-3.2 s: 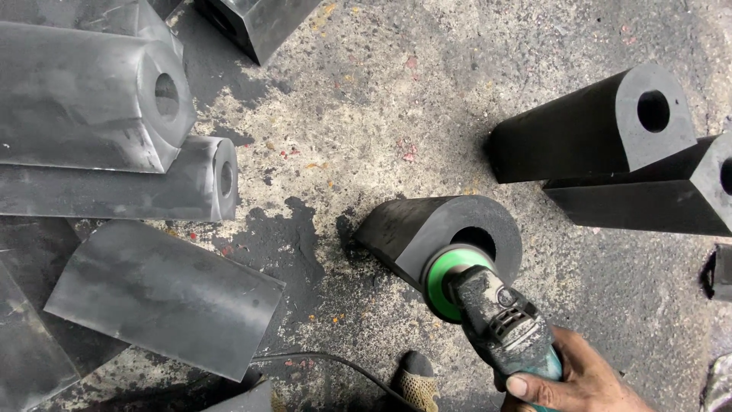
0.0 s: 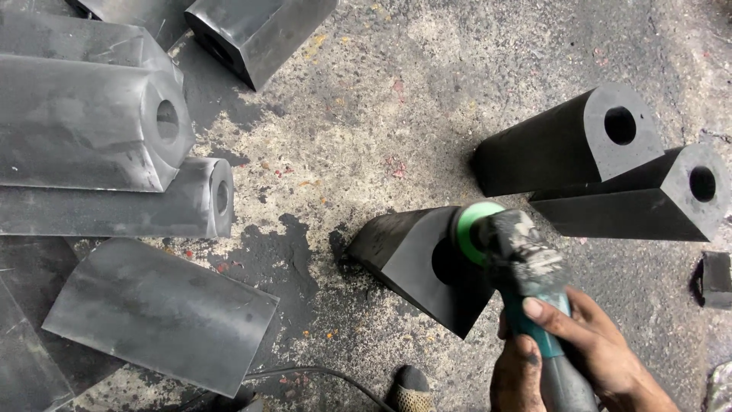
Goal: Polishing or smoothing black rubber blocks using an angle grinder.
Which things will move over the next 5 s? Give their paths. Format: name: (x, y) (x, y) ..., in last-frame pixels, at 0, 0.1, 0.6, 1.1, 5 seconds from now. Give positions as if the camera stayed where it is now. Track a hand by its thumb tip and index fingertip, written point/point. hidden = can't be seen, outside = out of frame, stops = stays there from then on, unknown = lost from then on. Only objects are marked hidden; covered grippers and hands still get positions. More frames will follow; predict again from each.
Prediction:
angle grinder with green pad: (524, 280) (535, 292) (471, 326) (640, 388) (448, 366)
dusty black D-shaped rubber block: (94, 124) (94, 124) (94, 124) (94, 124) (157, 152)
right hand: (528, 302)/(532, 308) (547, 322)/(547, 317) (488, 364)/(490, 342) (623, 411)/(589, 383) (442, 399)/(440, 386)

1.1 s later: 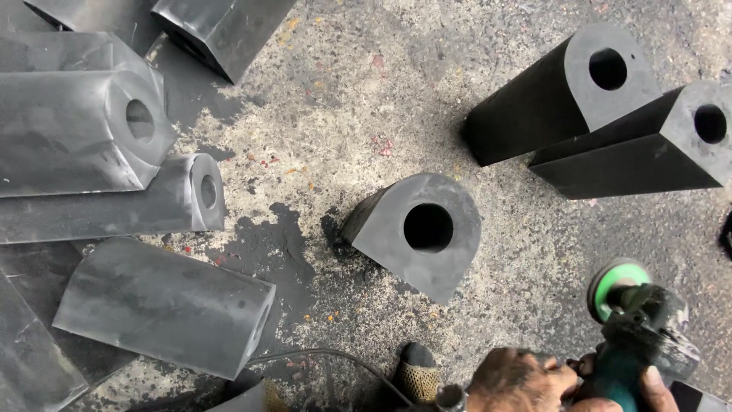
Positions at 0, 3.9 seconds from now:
angle grinder with green pad: (635, 338) (444, 336)
dusty black D-shaped rubber block: (82, 132) (143, 156)
left hand: (589, 410)/(560, 384) (109, 145)/(111, 169)
right hand: (626, 366)/(593, 343) (438, 367)/(439, 356)

